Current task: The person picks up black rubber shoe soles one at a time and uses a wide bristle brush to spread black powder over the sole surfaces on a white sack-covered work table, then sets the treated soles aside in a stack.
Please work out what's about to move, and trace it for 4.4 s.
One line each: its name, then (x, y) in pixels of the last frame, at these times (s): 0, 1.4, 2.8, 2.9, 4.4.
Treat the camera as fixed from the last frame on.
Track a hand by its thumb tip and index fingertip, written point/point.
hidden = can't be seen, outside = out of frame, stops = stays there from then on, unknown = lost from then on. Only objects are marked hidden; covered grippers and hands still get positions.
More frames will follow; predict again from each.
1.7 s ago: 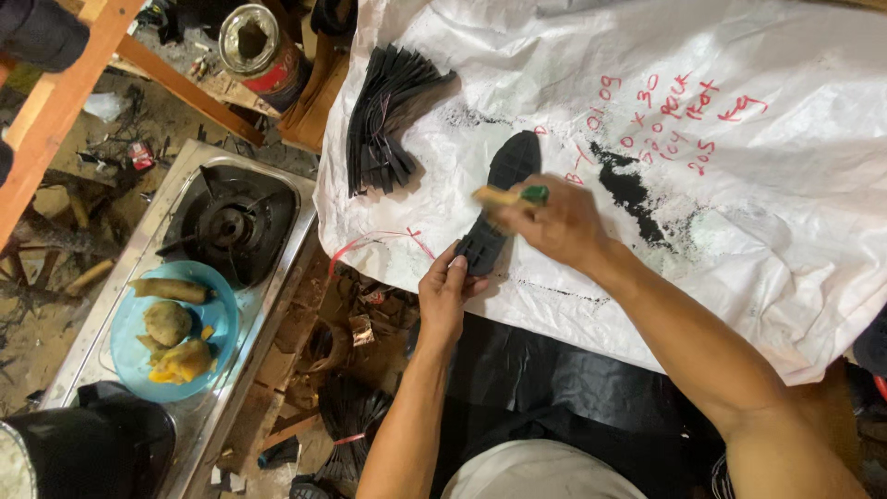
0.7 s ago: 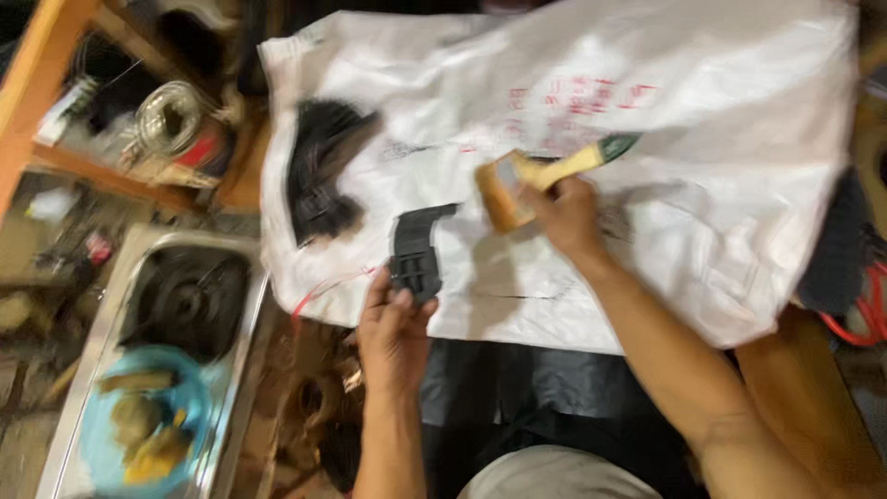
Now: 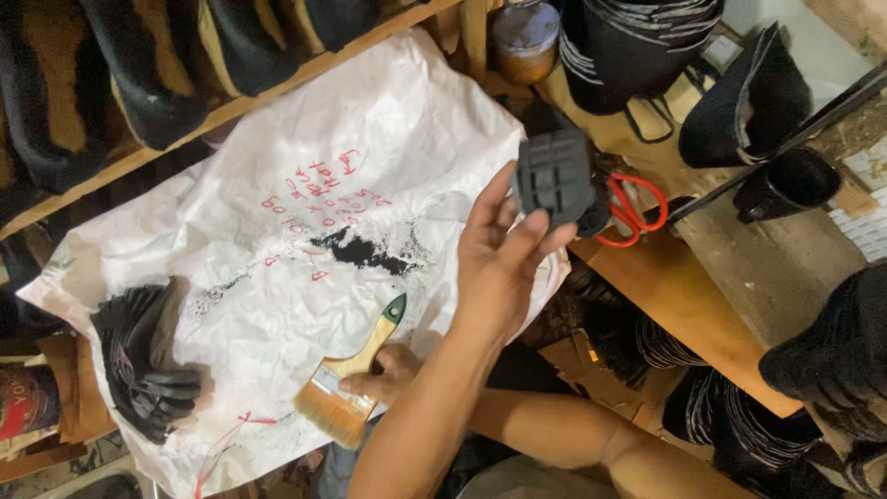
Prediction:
wide brush with green-tipped wooden handle: (352, 377) (356, 319) (374, 272) (362, 264) (277, 215)
black rubber shoe sole: hidden hidden (98, 331) (215, 313) (308, 298)
left hand: (534, 226)/(514, 174) (117, 327)/(91, 326) (33, 381)/(5, 380) (166, 367)/(154, 366) (312, 369)/(299, 363)
right hand: (344, 388)/(343, 364) (352, 329)/(359, 329) (372, 281)/(379, 280) (358, 273)/(365, 270) (276, 238)/(298, 223)

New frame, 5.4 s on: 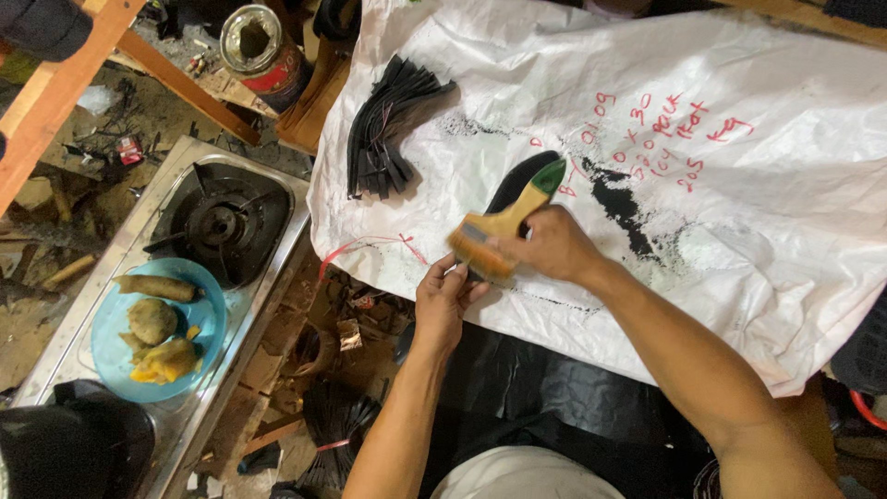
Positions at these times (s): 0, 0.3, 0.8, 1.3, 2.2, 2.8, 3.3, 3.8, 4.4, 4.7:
wide brush with green-tipped wooden handle: (500, 229) (506, 214) (555, 158) (599, 154) (516, 188) (593, 143) (614, 297) (525, 336) (544, 330) (545, 306)
black rubber shoe sole: (510, 201) (497, 232) (506, 223) (506, 218) (497, 235) (507, 221) (643, 324) outside (865, 340) (865, 340)
left hand: (462, 268)/(465, 255) (462, 271)/(465, 259) (464, 274)/(462, 259) (474, 269)/(475, 252) (460, 273)/(468, 259) (455, 273)/(462, 258) (581, 361)/(587, 298) outside (838, 400)/(811, 353) (750, 348)/(765, 309)
right hand: (501, 229)/(507, 216) (507, 214)/(516, 203) (556, 155)/(574, 157) (581, 162)/(586, 160) (515, 192)/(527, 185) (574, 155)/(590, 155) (556, 301)/(551, 292) (528, 342)/(526, 330) (547, 346)/(547, 330) (550, 313)/(545, 312)

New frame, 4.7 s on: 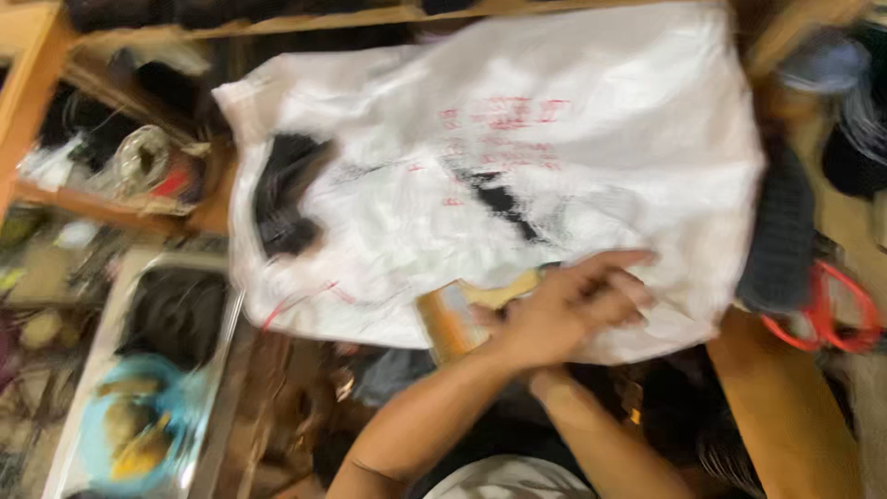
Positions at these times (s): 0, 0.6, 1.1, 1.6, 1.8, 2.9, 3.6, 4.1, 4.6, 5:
wide brush with green-tipped wooden handle: (474, 305) (488, 294) (502, 295) (505, 266) (496, 228) (454, 255) (447, 258) (463, 277) (476, 244) (436, 175)
black rubber shoe sole: hidden hidden (252, 160) (366, 212) (422, 246) (438, 223) (440, 218) (435, 210) (439, 222) (440, 244)
left hand: (619, 296)/(632, 253) (266, 136)/(264, 145) (274, 123)/(249, 111) (303, 224)/(297, 215) (381, 300)/(374, 281) (410, 292)/(402, 283) (414, 287)/(409, 270) (421, 271)/(426, 250) (423, 285)/(423, 259) (418, 297)/(418, 277)
right hand: (477, 310)/(478, 310) (482, 297)/(488, 301) (496, 296)/(500, 300) (502, 268)/(506, 269) (482, 237)/(490, 239) (439, 273)/(459, 273) (438, 280)/(446, 269) (452, 282)/(462, 269) (460, 267)/(466, 250) (429, 189)/(442, 179)

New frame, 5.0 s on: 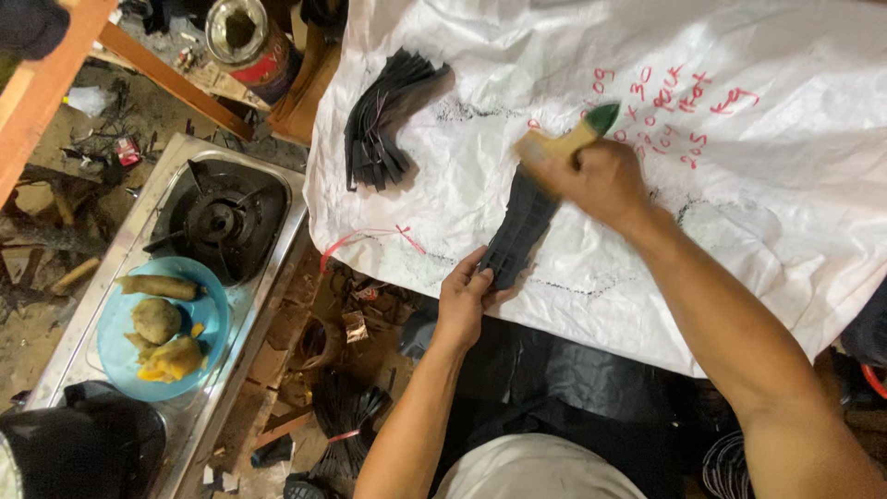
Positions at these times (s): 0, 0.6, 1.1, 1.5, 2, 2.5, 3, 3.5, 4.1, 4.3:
wide brush with green-tipped wooden handle: (557, 151) (587, 126) (606, 152) (559, 136) (499, 228) (514, 184) (583, 105) (575, 152) (549, 115) (556, 123)
black rubber shoe sole: (523, 222) (522, 211) (491, 200) (501, 215) (513, 194) (499, 220) (509, 204) (500, 222) (501, 210) (502, 209)
left hand: (488, 271)/(488, 249) (489, 283)/(474, 242) (463, 254)/(465, 246) (467, 263)/(475, 256) (466, 262)/(480, 245) (473, 256)/(472, 239) (480, 264)/(463, 232) (456, 250)/(464, 236) (459, 260)/(467, 248) (461, 260)/(469, 249)
right hand: (547, 164)/(559, 156) (577, 134)/(582, 118) (589, 164)/(591, 157) (527, 158)/(544, 160) (499, 220)/(502, 204) (504, 195)/(509, 184) (577, 112)/(595, 114) (559, 167)/(562, 154) (529, 139)/(547, 142) (547, 128)/(565, 131)

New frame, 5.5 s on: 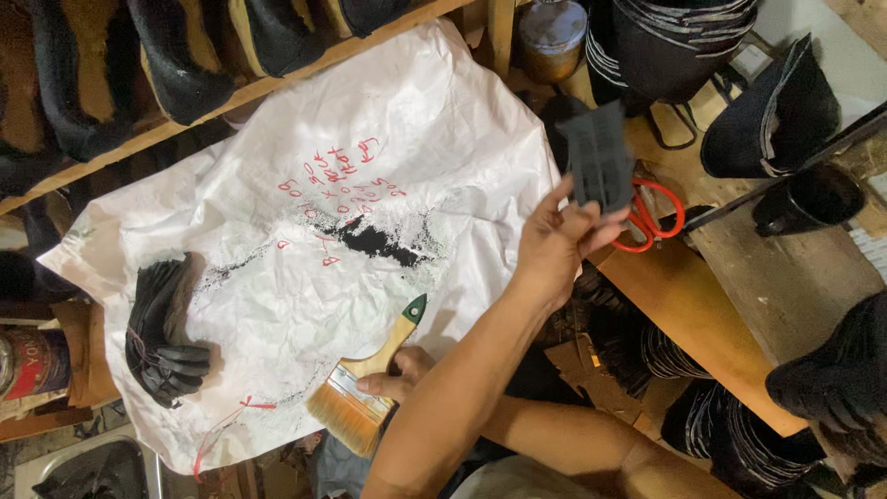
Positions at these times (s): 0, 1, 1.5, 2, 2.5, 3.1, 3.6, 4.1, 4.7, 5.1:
wide brush with green-tipped wooden handle: (364, 385) (390, 323) (384, 312) (359, 327) (322, 281) (297, 291) (301, 295) (299, 269) (282, 203) (301, 295)
black rubber shoe sole: (599, 159) (535, 188) stops
black rubber shoe sole: hidden hidden hidden (45, 366) (280, 260) (321, 294) (313, 286) (316, 283) stops
left hand: (591, 209)/(573, 176) (354, 252)/(346, 223) (145, 356)/(173, 355) (54, 358)/outside (252, 372)/(274, 311) (327, 364)/(316, 336) (322, 360)/(310, 330) (323, 356)/(313, 328) stops
right hand: (365, 385)/(366, 364) (386, 317)/(383, 308) (381, 313)/(386, 313) (356, 340)/(356, 330) (326, 283)/(316, 277) (303, 301)/(299, 287) (316, 307)/(309, 297) (310, 289)/(310, 283) (289, 228)/(292, 212) (306, 304)/(300, 287)

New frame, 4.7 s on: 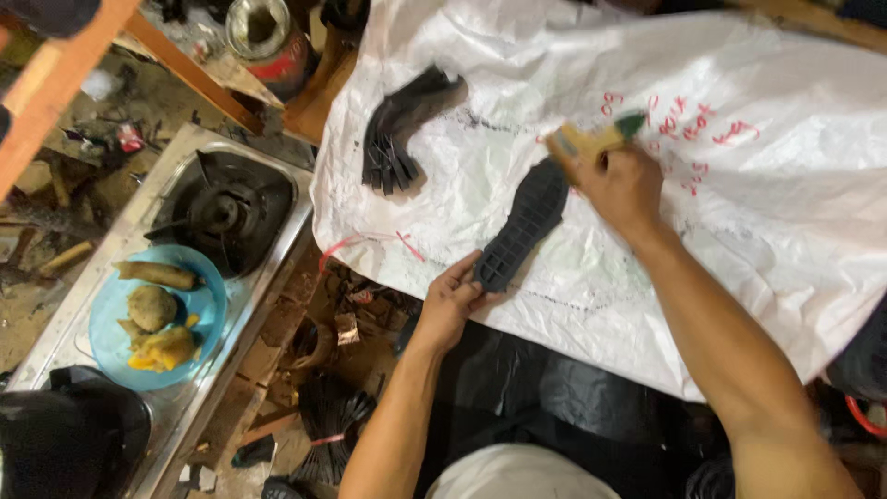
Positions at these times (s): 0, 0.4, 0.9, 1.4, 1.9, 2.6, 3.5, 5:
wide brush with green-tipped wooden handle: (582, 146) (534, 237) (614, 137) (600, 189) (506, 213) (615, 140) (553, 149) (571, 311)
black rubber shoe sole: (523, 226) (522, 220) (525, 223) (506, 216) (508, 225) (518, 211) (505, 235) outside
left hand: (478, 287)/(480, 254) (477, 283)/(481, 252) (488, 292)/(486, 252) (473, 273)/(477, 255) (476, 278)/(482, 259) (490, 276)/(478, 250) (462, 279)/(471, 273) outside
right hand: (566, 170)/(578, 158) (534, 249)/(536, 228) (608, 152)/(618, 141) (588, 204)/(592, 194) (513, 217)/(518, 204) (603, 155)/(613, 150) (541, 173)/(553, 170) (570, 324)/(577, 309)

